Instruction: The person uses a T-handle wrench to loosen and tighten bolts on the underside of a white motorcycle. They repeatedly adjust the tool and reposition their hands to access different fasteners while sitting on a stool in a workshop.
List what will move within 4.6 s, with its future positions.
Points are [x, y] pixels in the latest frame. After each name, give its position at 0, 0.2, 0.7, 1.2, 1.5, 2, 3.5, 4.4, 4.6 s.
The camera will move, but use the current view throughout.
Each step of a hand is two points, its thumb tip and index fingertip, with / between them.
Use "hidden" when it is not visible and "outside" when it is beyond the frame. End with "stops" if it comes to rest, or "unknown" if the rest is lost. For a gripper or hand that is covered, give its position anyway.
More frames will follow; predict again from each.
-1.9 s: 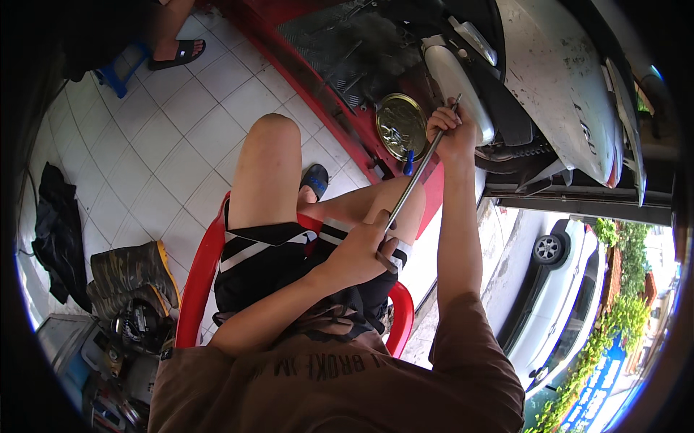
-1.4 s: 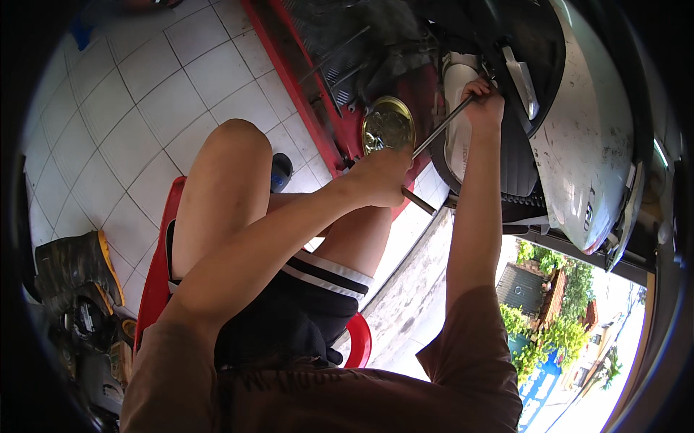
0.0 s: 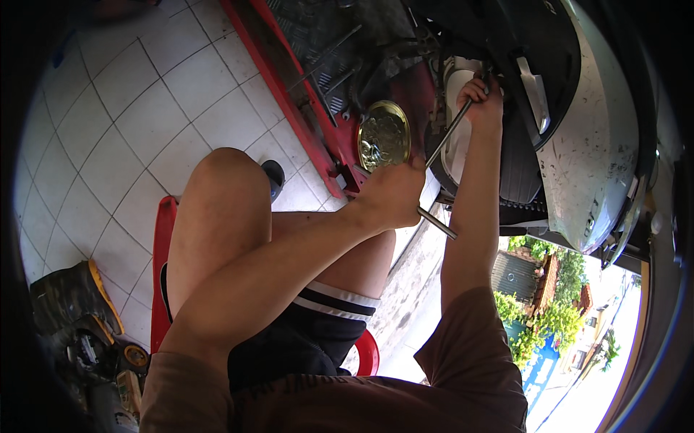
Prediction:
steel T-handle wrench: [442, 143] [442, 144] [444, 131] [434, 100] [431, 98] [456, 94] [477, 111] [468, 103] [457, 91]
left hand: [406, 201]/[408, 171] [409, 200]/[409, 174] [414, 182]/[410, 162] [420, 100]/[423, 127] [409, 85]/[403, 114] [389, 91]/[375, 30] [469, 201]/[454, 131] [511, 140]/[448, 87] [404, 161]/[391, 116]
right hand: [489, 74]/[478, 72] [487, 74]/[477, 71] [485, 67]/[478, 64] [446, 112]/[427, 97] [409, 114]/[398, 94] [435, 101]/[414, 96] [454, 102]/[443, 89] [447, 98]/[437, 87] [447, 95]/[431, 97]

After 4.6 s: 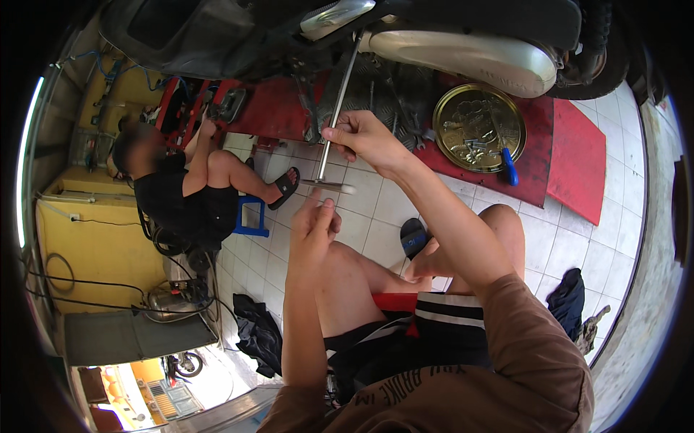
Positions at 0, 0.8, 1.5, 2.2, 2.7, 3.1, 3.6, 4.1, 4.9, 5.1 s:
steel T-handle wrench: [337, 108] [340, 104] [342, 103] [347, 102] [347, 101] [345, 103] [355, 99] [357, 105] [347, 105] [335, 106]
left hand: [331, 200]/[326, 177] [345, 206]/[326, 175] [353, 205]/[327, 178] [354, 211]/[318, 175] [356, 205]/[326, 166] [359, 205]/[345, 172] [356, 181]/[362, 181] [361, 187]/[362, 183] [352, 182]/[370, 177] [311, 175]/[328, 165]
right hand: [323, 133]/[331, 139] [327, 125]/[336, 134] [333, 115]/[335, 125] [338, 109]/[336, 118] [338, 106]/[335, 114] [340, 107]/[335, 115] [351, 98]/[344, 117] [361, 88]/[349, 111] [348, 91]/[340, 113] [338, 103]/[333, 121]

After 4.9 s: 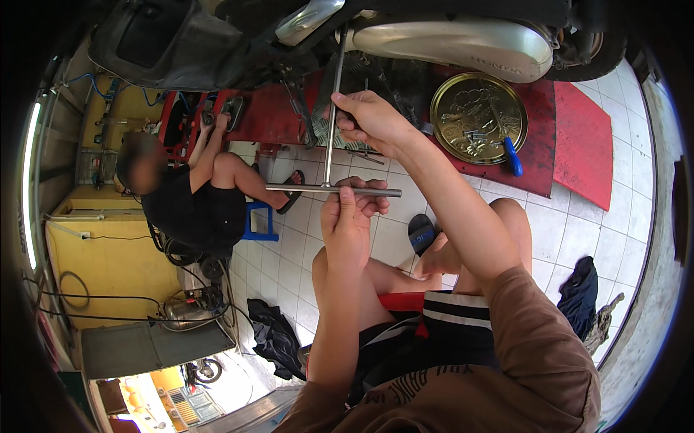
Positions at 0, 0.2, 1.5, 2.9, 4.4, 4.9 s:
steel T-handle wrench: [333, 108] [321, 110] [413, 204] [367, 279] [426, 166] [443, 152]
small steel bolt: hidden hidden hidden hidden [355, 115] [380, 90]
left hand: [343, 187]/[362, 181] [302, 183]/[320, 172] [461, 233]/[449, 235] [408, 227]/[412, 229] [364, 116]/[367, 115] [388, 92]/[397, 93]
right hand: [334, 93]/[328, 118] [325, 108]/[322, 126] [445, 214]/[455, 217] [392, 326]/[413, 341] [442, 178]/[452, 207] [457, 166]/[464, 195]

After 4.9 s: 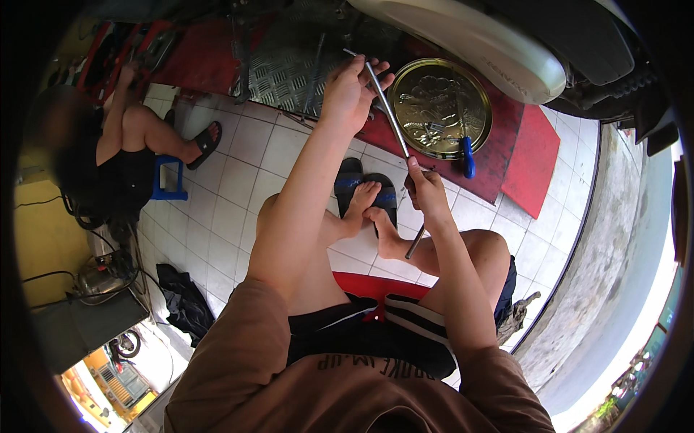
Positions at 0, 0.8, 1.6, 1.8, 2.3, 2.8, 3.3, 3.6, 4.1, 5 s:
steel T-handle wrench: [400, 137] [402, 136] [383, 161] [391, 168] [478, 186] [471, 174] [471, 175] [471, 174] [469, 165] [474, 174]
small steel bolt: [350, 52] [342, 58] [393, 64] [406, 77] [531, 109] [522, 100] [518, 100] [518, 97] hidden hidden
left hand: [359, 56]/[369, 60] [351, 64]/[358, 70] [394, 83]/[394, 78] [407, 90]/[407, 93] [514, 124]/[514, 116] [501, 110]/[501, 100] [501, 106]/[501, 100] [500, 106]/[499, 100] [501, 116]/[494, 124] [448, 218]/[458, 220]
right hand: [413, 156]/[414, 188] [415, 154]/[420, 177] [378, 198]/[372, 202] [385, 197]/[380, 207] [472, 196]/[460, 212] [466, 189]/[458, 203] [467, 191]/[459, 204] [466, 190]/[459, 204] [470, 172]/[461, 187] [467, 191]/[455, 180]

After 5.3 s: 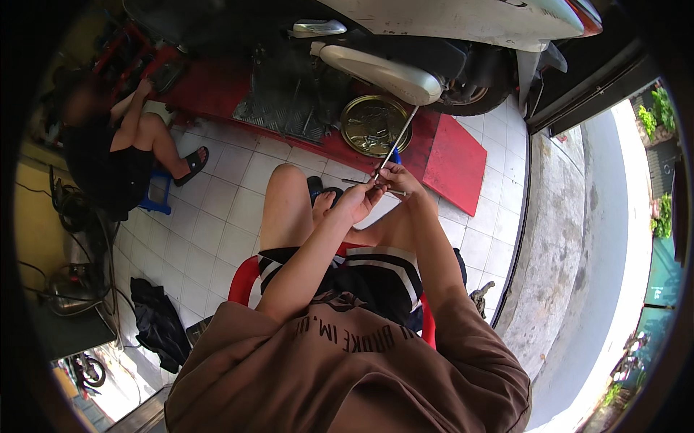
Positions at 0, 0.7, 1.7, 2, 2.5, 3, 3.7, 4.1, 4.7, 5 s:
left hand: [372, 180]/[378, 181] [378, 209]/[368, 191] [373, 209]/[371, 184] [381, 211]/[384, 192] [380, 217]/[383, 188] [380, 207]/[382, 194] [378, 187]/[380, 179] [365, 194]/[358, 177] [381, 211]/[374, 182] [369, 204]/[356, 176]
right hand: [382, 170]/[376, 168] [383, 162]/[375, 162] [390, 157]/[381, 156] [390, 155]/[381, 155] [390, 156]/[381, 156] [389, 154]/[380, 152] [372, 176]/[369, 178] [372, 168]/[369, 173] [376, 162]/[373, 163] [377, 159]/[376, 163]

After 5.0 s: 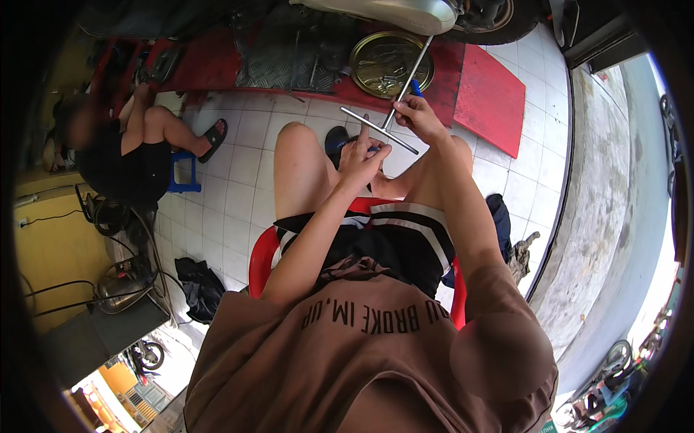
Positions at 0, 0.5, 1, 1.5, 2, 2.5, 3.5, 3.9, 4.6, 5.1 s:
steel T-handle wrench: [404, 89] [408, 86] [403, 87] [404, 88] [406, 88] [408, 92] [407, 109] [399, 97] [380, 191] [382, 198]
small steel bolt: hidden hidden hidden hidden hidden hidden hidden [381, 81] [339, 94] [336, 92]
left hand: [389, 154]/[372, 124] [401, 156]/[393, 127] [389, 155]/[385, 130] [375, 130]/[387, 132] [383, 127]/[385, 132] [386, 133]/[384, 135] [388, 89]/[388, 85] [380, 82]/[380, 78] [340, 105]/[343, 97] [338, 102]/[344, 93]
right hand: [393, 102]/[392, 105] [396, 99]/[394, 101] [395, 98]/[390, 98] [400, 95]/[394, 97] [400, 96]/[395, 100] [402, 96]/[398, 107] [398, 117]/[396, 129] [396, 106]/[398, 120] [402, 248]/[409, 272] [397, 245]/[402, 270]

